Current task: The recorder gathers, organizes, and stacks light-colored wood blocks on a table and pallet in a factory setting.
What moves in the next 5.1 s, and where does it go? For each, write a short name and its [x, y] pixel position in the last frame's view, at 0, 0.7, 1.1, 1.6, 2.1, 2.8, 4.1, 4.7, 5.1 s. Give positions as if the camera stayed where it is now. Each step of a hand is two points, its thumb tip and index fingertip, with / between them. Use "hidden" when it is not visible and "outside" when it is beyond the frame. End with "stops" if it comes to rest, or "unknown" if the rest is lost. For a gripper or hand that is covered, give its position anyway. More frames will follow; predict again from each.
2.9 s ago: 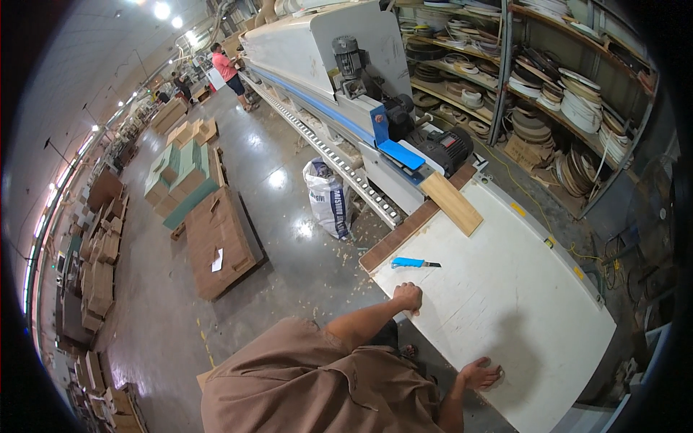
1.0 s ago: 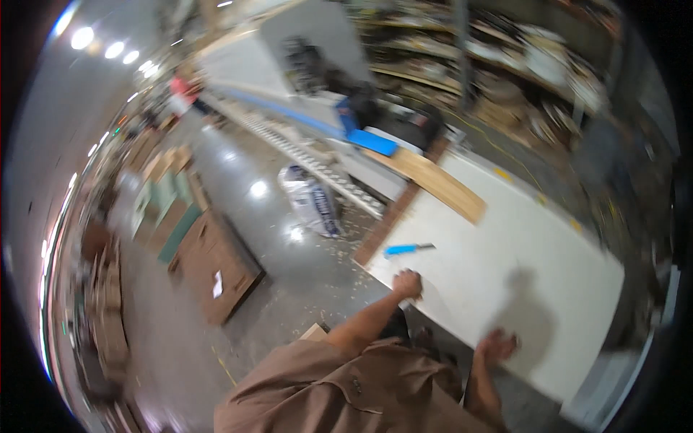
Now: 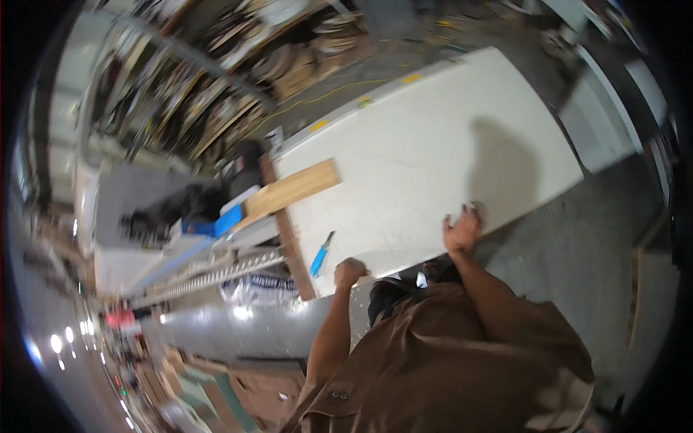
light wood block: [303, 183] [303, 183] [303, 183] [303, 183] [303, 183] [303, 183] [303, 183] [367, 159] [382, 170]
left hand: [366, 271]/[359, 270] [367, 270]/[356, 268] [371, 269]/[357, 266] [378, 272]/[357, 264] [377, 271]/[359, 264] [372, 273]/[356, 267] [372, 265]/[359, 265] [360, 178]/[341, 154] [379, 192]/[362, 167]
right hand: [449, 216]/[465, 204] [446, 213]/[459, 201] [348, 293]/[332, 264] [267, 332]/[289, 297] [262, 326]/[276, 280] [392, 254]/[394, 243] [448, 258]/[451, 248] [463, 277]/[468, 266] [449, 262]/[452, 249]

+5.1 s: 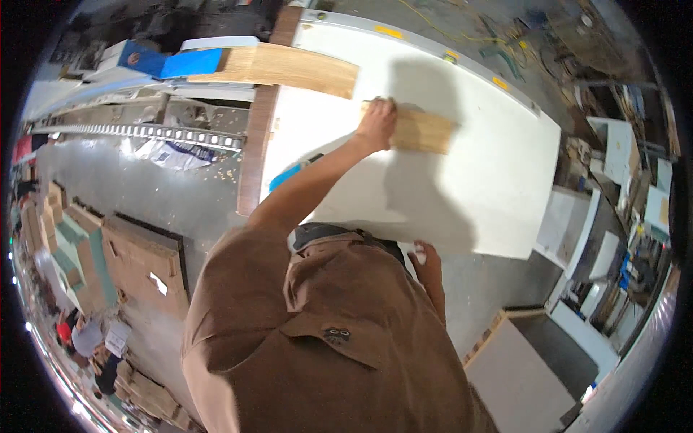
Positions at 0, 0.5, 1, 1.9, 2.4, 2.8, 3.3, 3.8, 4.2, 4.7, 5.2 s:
light wood block: [409, 129] [401, 187] [419, 187] [450, 259] [423, 305] [397, 327] [366, 338] [343, 321] [354, 348] stops
left hand: [387, 143]/[391, 107] [380, 206]/[362, 165] [374, 212]/[369, 165] [401, 264]/[402, 255] [405, 278]/[397, 274] [390, 295]/[386, 283] [382, 260]/[382, 249] [389, 266]/[389, 254] [387, 257]/[386, 246] [385, 257]/[384, 246] [393, 271]/[390, 264]
right hand: [409, 252]/[416, 241] [419, 181]/[446, 165] [438, 197]/[442, 195] [459, 260]/[454, 248] [399, 295]/[394, 284] [387, 320]/[385, 313] [367, 331]/[368, 327] [347, 319]/[349, 316] [345, 339]/[341, 330] [352, 291]/[346, 283] [357, 333]/[353, 329]

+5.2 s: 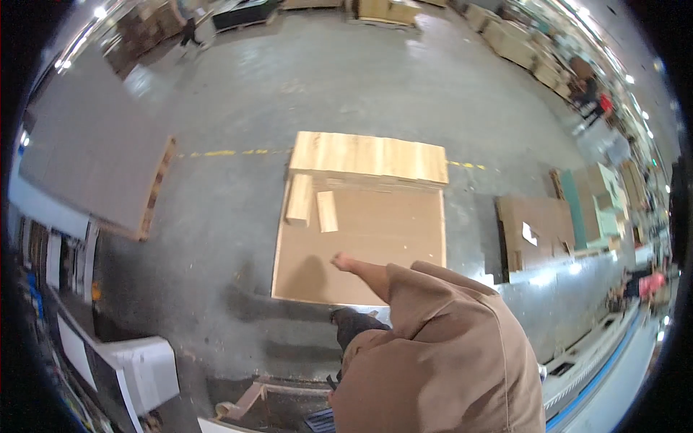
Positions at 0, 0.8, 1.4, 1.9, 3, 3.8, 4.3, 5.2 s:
left hand: [327, 371]/[331, 373] [315, 392]/[316, 390] outside/[317, 432] outside outside outside outside outside
right hand: [337, 258]/[341, 257] [409, 318]/[415, 321] [342, 296]/[342, 296] [258, 370]/[261, 369] [306, 367]/[311, 364] [312, 421]/[312, 418] outside outside

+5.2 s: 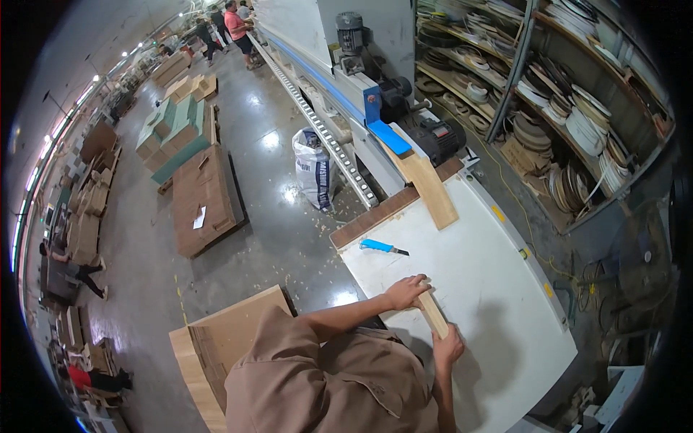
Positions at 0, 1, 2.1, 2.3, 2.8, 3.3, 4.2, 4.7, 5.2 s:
light wood block: [432, 311] [431, 310] [437, 317] [436, 315] [447, 314] [449, 319] [443, 322] [451, 324] [449, 318]
light wood block: [434, 197] [434, 197] [461, 247] [459, 253] [448, 312] [440, 315] [418, 311] stops
light wood block: [408, 162] [408, 162] [408, 162] [408, 162] [408, 162] [408, 162] [437, 199] [463, 294] [440, 310]
left hand: [421, 309]/[430, 286] [421, 311]/[420, 281] [449, 233]/[455, 209] [448, 252]/[468, 227] [442, 311]/[455, 294] [445, 304]/[455, 286] [439, 208]/[446, 184] [463, 286]/[458, 281] [436, 294]/[433, 293]

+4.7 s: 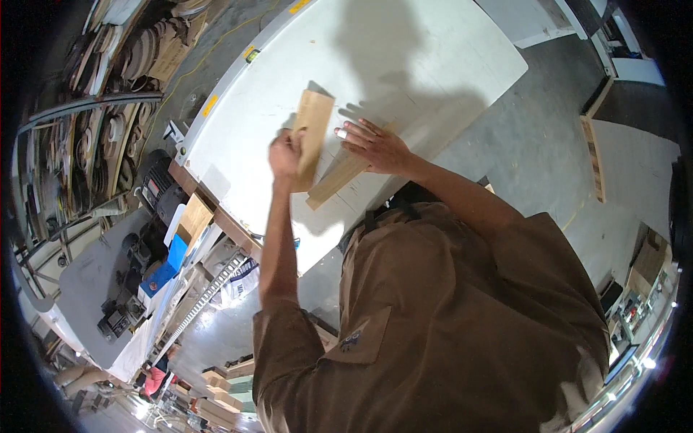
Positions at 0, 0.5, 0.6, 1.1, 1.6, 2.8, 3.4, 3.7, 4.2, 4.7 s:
light wood block: [345, 175] [341, 176] [346, 173] [353, 173] [343, 175] [352, 168] [355, 161] [353, 165] stops
light wood block: [342, 170] [338, 172] [343, 170] [348, 168] [340, 171] [347, 162] stops
light wood block: [309, 139] [338, 167] [346, 163] [350, 161] [334, 166] [344, 150] [350, 140] [346, 145] stops
light wood block: [194, 220] [194, 220] [194, 220] [201, 209] [233, 168] [337, 154] [341, 148] [338, 152] stops
left hand: [302, 133]/[297, 138] [316, 172]/[316, 171] [294, 176]/[288, 173] [223, 224]/[191, 199] [260, 166]/[239, 141] [322, 188]/[288, 192] [331, 184]/[301, 181] [327, 186]/[300, 183] [325, 182]/[297, 183] [320, 185]/[297, 183]
right hand: [365, 170]/[344, 145] [363, 171]/[347, 145] [367, 167]/[353, 143] [374, 165]/[359, 141] [368, 167]/[351, 144] [379, 154]/[367, 116] [387, 149]/[382, 106] [385, 152]/[379, 110] [384, 156]/[383, 108] [383, 157]/[382, 110]

